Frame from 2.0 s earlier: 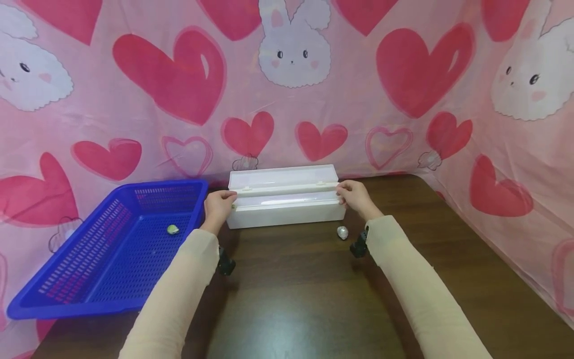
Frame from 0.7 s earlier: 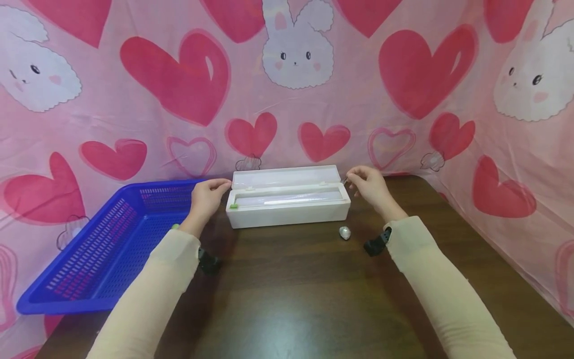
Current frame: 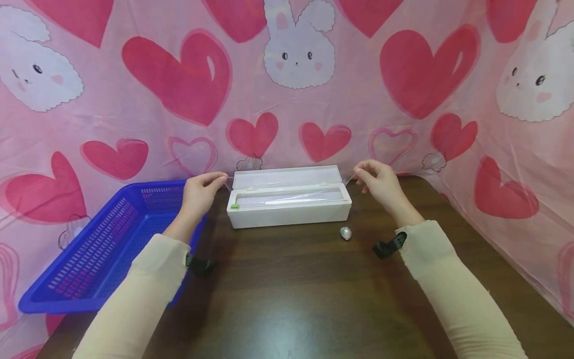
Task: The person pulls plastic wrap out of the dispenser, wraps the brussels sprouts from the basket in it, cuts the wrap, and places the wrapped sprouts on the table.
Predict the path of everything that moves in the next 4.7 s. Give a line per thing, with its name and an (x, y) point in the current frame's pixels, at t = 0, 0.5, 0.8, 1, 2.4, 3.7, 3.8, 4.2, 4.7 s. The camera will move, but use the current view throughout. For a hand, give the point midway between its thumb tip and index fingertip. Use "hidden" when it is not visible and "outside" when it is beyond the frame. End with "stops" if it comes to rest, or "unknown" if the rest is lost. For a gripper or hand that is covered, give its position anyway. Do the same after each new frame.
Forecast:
clear plastic wrap sheet: (289, 190) (290, 190) (290, 188) (292, 189) (300, 237) (294, 248) stops
left hand: (223, 176) (221, 172) (220, 173) (225, 177) (239, 266) (235, 292) (235, 293) (237, 292) (242, 284)
right hand: (357, 170) (363, 170) (365, 171) (367, 174) (384, 243) (363, 284) (360, 284) (355, 275) (354, 277)

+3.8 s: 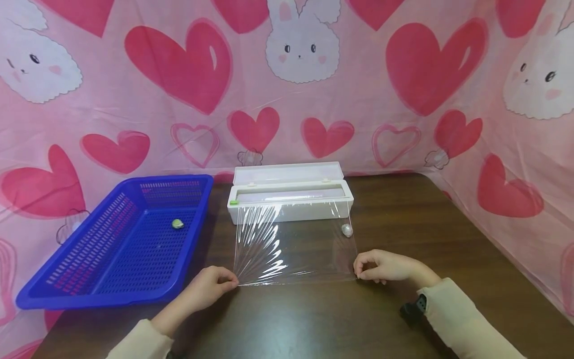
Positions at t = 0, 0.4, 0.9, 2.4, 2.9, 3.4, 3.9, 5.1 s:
left hand: (235, 288) (236, 287) (242, 279) (243, 276) (238, 275) (237, 276) (250, 262) (166, 163)

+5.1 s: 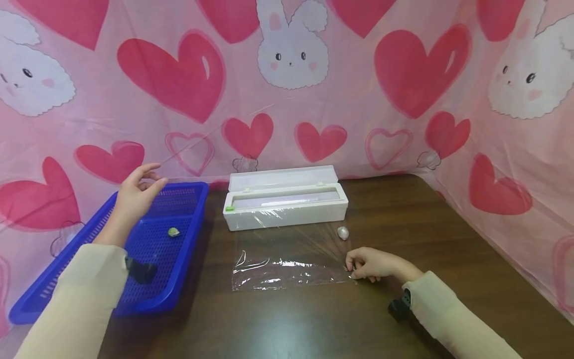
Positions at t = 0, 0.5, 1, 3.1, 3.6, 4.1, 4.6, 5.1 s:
green brussels sprout: (173, 232) (173, 232) (173, 232) (171, 241) (166, 217) (187, 189) (233, 199) (269, 225)
left hand: (160, 172) (150, 175) (161, 201) (163, 243) (161, 218) (178, 190) (230, 199) (265, 217)

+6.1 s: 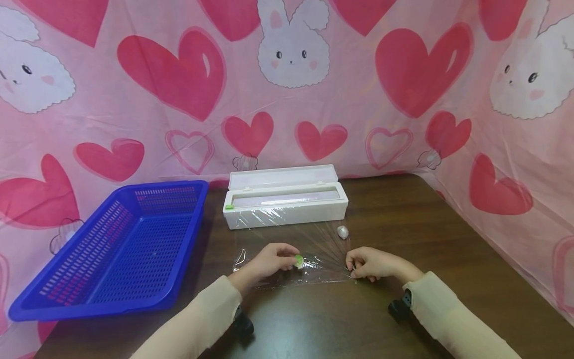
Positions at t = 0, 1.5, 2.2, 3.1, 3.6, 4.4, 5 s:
left hand: (298, 260) (257, 271) (240, 291) (235, 277) (234, 268) (239, 260) (246, 264)
right hand: (353, 277) (351, 280) (354, 284) (353, 272) (352, 260) (344, 246) (342, 249)

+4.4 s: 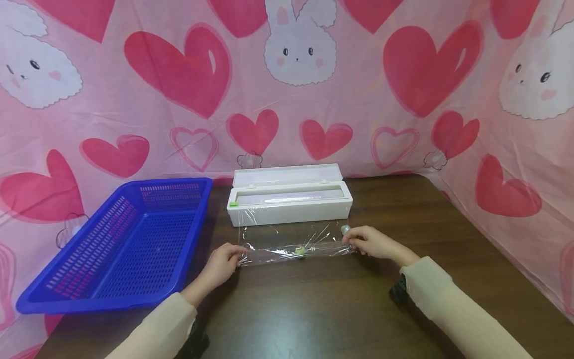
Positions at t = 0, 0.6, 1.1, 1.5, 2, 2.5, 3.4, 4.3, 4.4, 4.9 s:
left hand: (243, 257) (249, 261) (247, 262) (252, 253) (286, 255) (295, 255) (294, 246) (288, 240) (289, 240) (295, 244)
right hand: (348, 246) (346, 249) (347, 248) (347, 241) (318, 249) (305, 254) (305, 242) stops

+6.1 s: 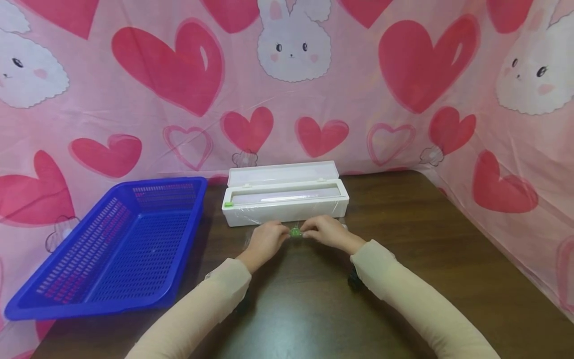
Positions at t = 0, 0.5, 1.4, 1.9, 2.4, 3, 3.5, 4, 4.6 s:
clear plastic wrap sheet: (293, 228) (293, 229) (292, 232) (283, 236) stops
left hand: (289, 236) (288, 241) (277, 233) (254, 216) (236, 208) (226, 208) stops
right hand: (301, 236) (301, 239) (304, 234) (302, 220) (285, 196) (254, 190) (234, 197) (229, 204) (234, 206)

